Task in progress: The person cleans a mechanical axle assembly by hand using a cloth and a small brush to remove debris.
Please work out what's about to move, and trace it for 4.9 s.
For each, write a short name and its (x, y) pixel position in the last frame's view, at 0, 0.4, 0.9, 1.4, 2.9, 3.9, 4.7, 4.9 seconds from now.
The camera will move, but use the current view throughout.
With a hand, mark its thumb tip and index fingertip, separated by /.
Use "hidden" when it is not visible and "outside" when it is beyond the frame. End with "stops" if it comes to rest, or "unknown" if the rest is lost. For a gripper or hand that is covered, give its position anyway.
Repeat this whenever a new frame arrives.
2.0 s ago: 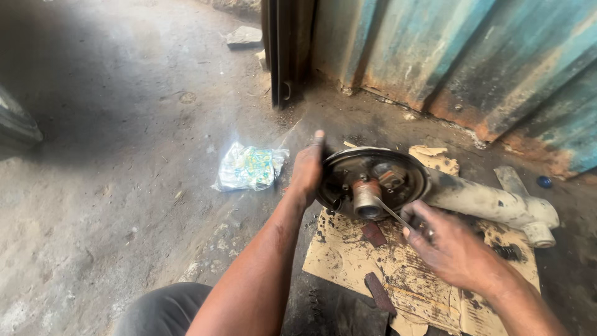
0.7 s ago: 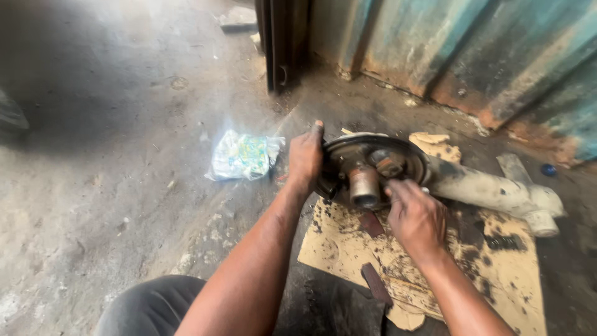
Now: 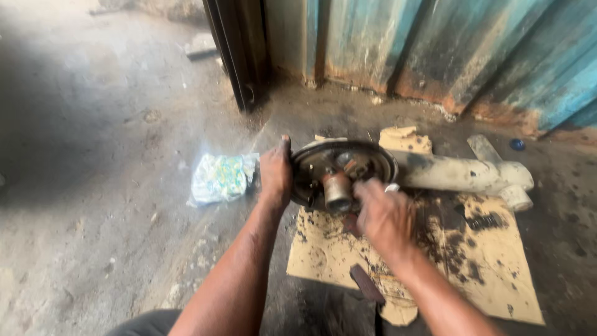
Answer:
flat metal scraper blade: (354, 185) (353, 187) (393, 247) (393, 247) (393, 247) (393, 247) (400, 241) (374, 219)
dark grey cloth rag: (341, 314) (341, 314) (346, 305) (351, 210) (331, 192) (341, 226) (324, 306) (324, 306)
left hand: (283, 140)/(288, 161) (290, 140)/(292, 162) (285, 134)/(288, 158) (288, 133)/(289, 160) (288, 133)/(292, 156) (286, 136)/(291, 160) (319, 130)/(307, 126) (362, 202)/(363, 178)
right hand: (370, 196)/(360, 191) (371, 204)/(359, 191) (364, 294)/(385, 275) (364, 197)/(380, 193) (326, 173)/(337, 191) (340, 260)/(352, 259) (414, 245)/(417, 233) (407, 217)/(409, 205)

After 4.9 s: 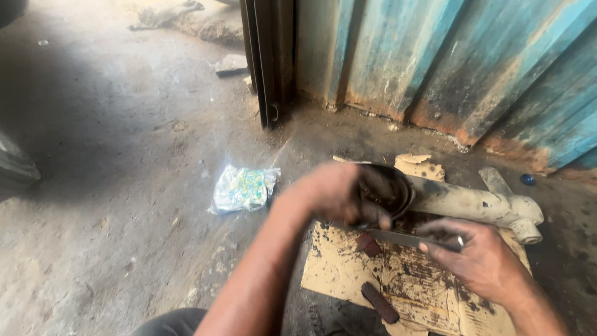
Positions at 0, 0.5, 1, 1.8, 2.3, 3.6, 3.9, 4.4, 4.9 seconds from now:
flat metal scraper blade: (406, 240) (369, 200) (359, 202) (353, 198) (350, 201) (353, 197) (362, 197) (368, 206) (364, 204)
left hand: (385, 225)/(386, 203) (336, 197)/(339, 192) (331, 202)/(330, 197) (338, 169)/(341, 163) (341, 168)/(344, 161) (332, 162)/(337, 157) (338, 166)/(338, 159) (343, 169)/(340, 158) (336, 167)/(335, 159)
right hand: (426, 244)/(427, 232) (389, 208)/(389, 203) (389, 216)/(378, 209) (386, 210)/(376, 208) (379, 211)/(370, 208) (382, 222)/(373, 213) (379, 211)/(372, 204) (385, 214)/(385, 198) (381, 222)/(375, 207)

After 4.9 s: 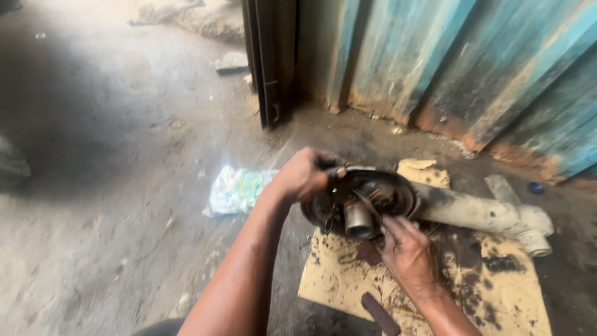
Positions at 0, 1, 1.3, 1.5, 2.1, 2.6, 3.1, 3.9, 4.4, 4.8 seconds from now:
flat metal scraper blade: (373, 212) (365, 217) (362, 218) (360, 217) (374, 210) (369, 213) (373, 209) (372, 212) (366, 215) (367, 216)
left hand: (344, 172)/(342, 164) (345, 172)/(340, 164) (344, 170)/(344, 169) (347, 172)/(345, 165) (346, 175)/(344, 174) (329, 203)/(325, 198) (339, 204)/(336, 201) (341, 203)/(338, 201) (331, 204)/(320, 197) (335, 206)/(328, 201)
right hand: (388, 230)/(382, 215) (389, 230)/(379, 215) (392, 241)/(378, 220) (388, 231)/(378, 215) (396, 233)/(388, 220) (392, 221)/(394, 216) (394, 218)/(393, 214) (392, 219)/(391, 216) (391, 224)/(389, 219) (392, 227)/(391, 222)

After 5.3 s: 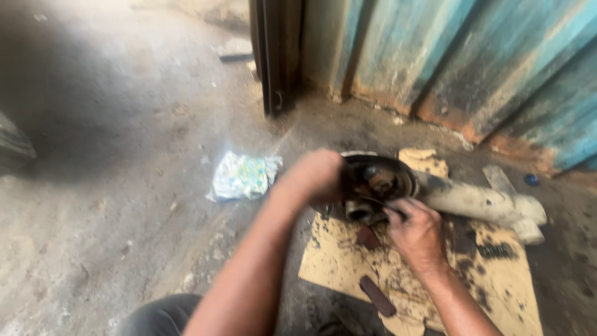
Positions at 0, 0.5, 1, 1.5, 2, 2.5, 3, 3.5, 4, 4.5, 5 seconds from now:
flat metal scraper blade: (371, 200) (375, 204) (367, 200) (370, 199) (379, 197) (381, 200) (373, 195) (370, 192) (369, 259) stops
dark grey cloth rag: (340, 327) (340, 327) (340, 327) (340, 327) (340, 327) (340, 327) (340, 327) (340, 327) (337, 322) (397, 204) (391, 194)
left hand: (338, 191)/(335, 184) (358, 183)/(353, 180) (341, 190)/(332, 182) (327, 194)/(326, 185) (338, 185)/(340, 178) (345, 185)/(339, 179) (345, 141)/(341, 146) (341, 142)/(347, 146) (342, 140)/(348, 142) (340, 138)/(344, 143) (342, 143)/(343, 146)
right hand: (390, 208)/(387, 202) (389, 212)/(387, 206) (386, 211)/(385, 205) (385, 210)/(384, 202) (385, 209)/(383, 199) (390, 206)/(385, 198) (391, 210)/(374, 200) (402, 210)/(390, 195) (342, 333)/(353, 308) (403, 191)/(407, 176) (392, 197)/(393, 183)

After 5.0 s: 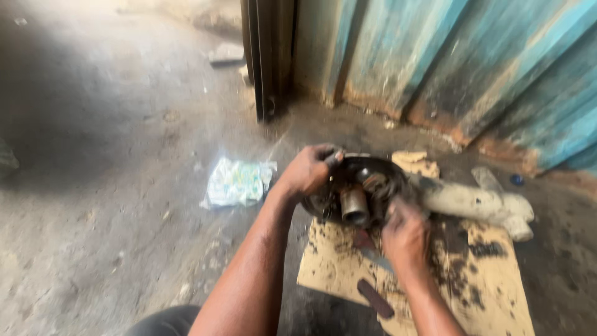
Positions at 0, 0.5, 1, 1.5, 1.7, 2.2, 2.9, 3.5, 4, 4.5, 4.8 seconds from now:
dark grey cloth rag: (392, 202) (369, 187) (365, 187) (387, 196) (385, 199) (373, 185) (387, 192) (372, 183) (368, 181) (402, 176) (388, 212)
left hand: (343, 153)/(344, 157) (345, 158)/(346, 166) (343, 157)/(346, 164) (347, 157)/(346, 163) (344, 160)/(342, 167) (346, 161)/(346, 165) (335, 155)/(345, 164) (328, 152)/(343, 161) (330, 150)/(342, 162) (335, 154)/(344, 164) (334, 154)/(344, 166)
right hand: (392, 205)/(392, 191) (363, 197)/(367, 189) (356, 199)/(359, 186) (387, 202)/(392, 191) (376, 203)/(377, 192) (376, 198)/(382, 186) (395, 191)/(399, 194) (368, 198)/(376, 191) (366, 193)/(380, 182) (392, 199)/(399, 191) (379, 223)/(378, 208)

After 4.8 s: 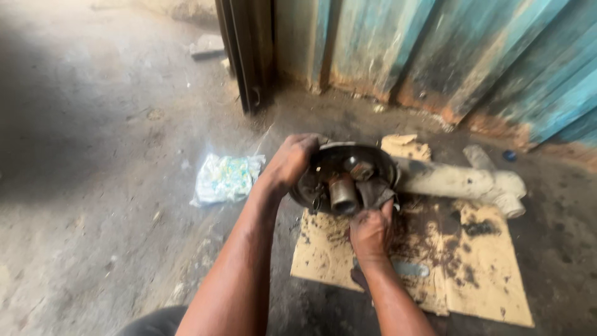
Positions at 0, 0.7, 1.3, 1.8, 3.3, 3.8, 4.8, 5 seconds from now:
dark grey cloth rag: (375, 195) (390, 192) (396, 167) (384, 189) (379, 180) (367, 196) (371, 196) (365, 199)
left hand: (314, 141)/(325, 152) (322, 145)/(327, 151) (326, 149)/(331, 152) (322, 150)/(325, 153) (323, 152)/(326, 152) (324, 153)/(329, 152) (321, 153)/(327, 152) (320, 150)/(325, 150)
right hand: (367, 206)/(365, 192) (375, 210)/(385, 196) (381, 177)/(386, 166) (385, 186)/(385, 196) (379, 183)/(381, 176) (362, 194)/(372, 185) (373, 194)/(369, 195) (363, 195)/(373, 183)

